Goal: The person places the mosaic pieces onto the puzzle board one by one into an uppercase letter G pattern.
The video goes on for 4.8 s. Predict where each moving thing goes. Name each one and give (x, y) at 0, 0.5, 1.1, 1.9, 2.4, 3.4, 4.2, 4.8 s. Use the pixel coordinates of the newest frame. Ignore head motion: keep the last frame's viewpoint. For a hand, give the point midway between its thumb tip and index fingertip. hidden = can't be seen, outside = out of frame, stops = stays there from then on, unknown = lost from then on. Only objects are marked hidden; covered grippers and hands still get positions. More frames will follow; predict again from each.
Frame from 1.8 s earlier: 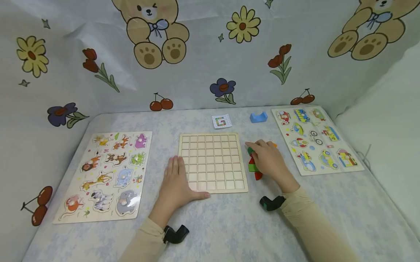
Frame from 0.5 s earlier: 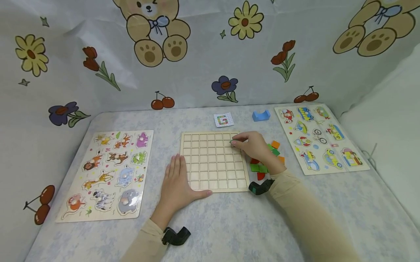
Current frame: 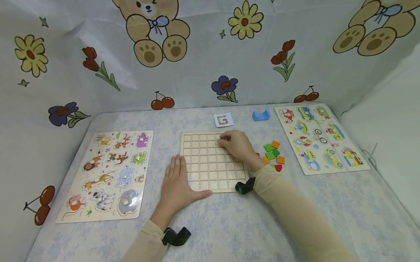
orange square tile: (276, 144) (276, 144) (276, 144) (275, 143) (275, 143) (237, 137) (212, 141) (211, 142)
right hand: (221, 140) (220, 143) (221, 144) (256, 140) (278, 145) (238, 138) (213, 141) (212, 143)

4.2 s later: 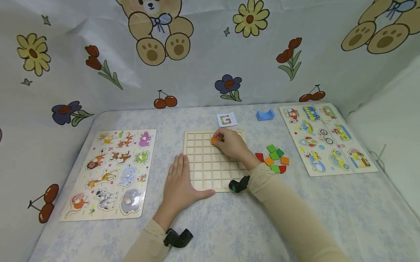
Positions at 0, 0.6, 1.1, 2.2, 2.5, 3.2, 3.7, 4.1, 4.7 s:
light green square tile: (271, 148) (271, 148) (271, 148) (263, 142) (239, 140) (207, 141) stops
right hand: (216, 141) (216, 143) (233, 143) (264, 142) (241, 139) (207, 141) (207, 144) (221, 143) (277, 147)

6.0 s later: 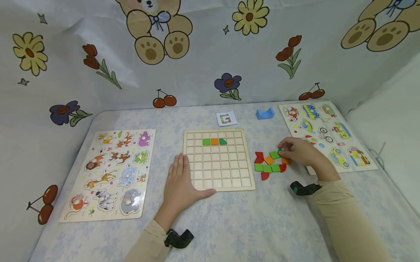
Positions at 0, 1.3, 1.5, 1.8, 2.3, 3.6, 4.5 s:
dark green quarter-circle tile: (280, 151) (271, 140) (258, 138) (232, 138) (204, 142) (198, 143) (198, 143)
right hand: (282, 152) (274, 140) (261, 138) (234, 137) (206, 140) (203, 144) (270, 151)

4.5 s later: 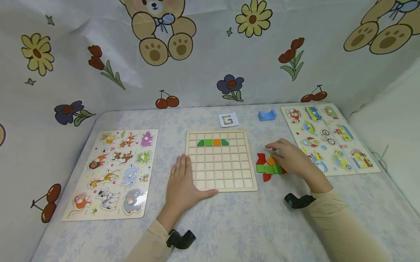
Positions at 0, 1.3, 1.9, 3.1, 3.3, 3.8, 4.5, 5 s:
light green square tile: hidden (265, 148) (223, 147) (200, 149) stops
right hand: (272, 152) (266, 148) (224, 147) (201, 149) (201, 150) (203, 152) (250, 151) (273, 161)

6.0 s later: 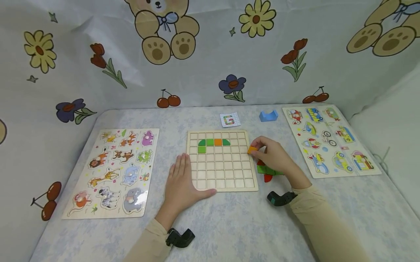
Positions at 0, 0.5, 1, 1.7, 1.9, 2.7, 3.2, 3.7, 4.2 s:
orange square tile: (253, 150) (219, 152) (202, 155) stops
light green square tile: (278, 172) (278, 172) (278, 172) (278, 172) (278, 172) (279, 171) (279, 170) (279, 169) (270, 162)
right hand: (254, 150) (220, 152) (204, 156) (203, 159) (204, 159) (264, 163) (281, 171) (281, 172) (272, 162)

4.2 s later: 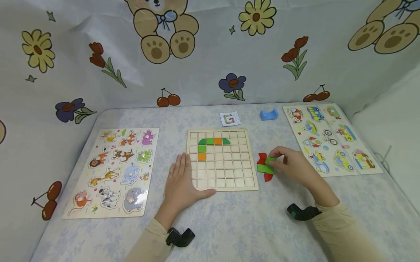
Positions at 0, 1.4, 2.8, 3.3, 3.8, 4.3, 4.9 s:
light green square tile: (270, 161) (201, 164) stops
red quarter-circle tile: (262, 155) (262, 155) (263, 155) (260, 152) (220, 162) (202, 171) (200, 172)
right hand: (272, 162) (203, 165) (267, 155) (262, 155) (221, 165) (204, 174) (203, 176)

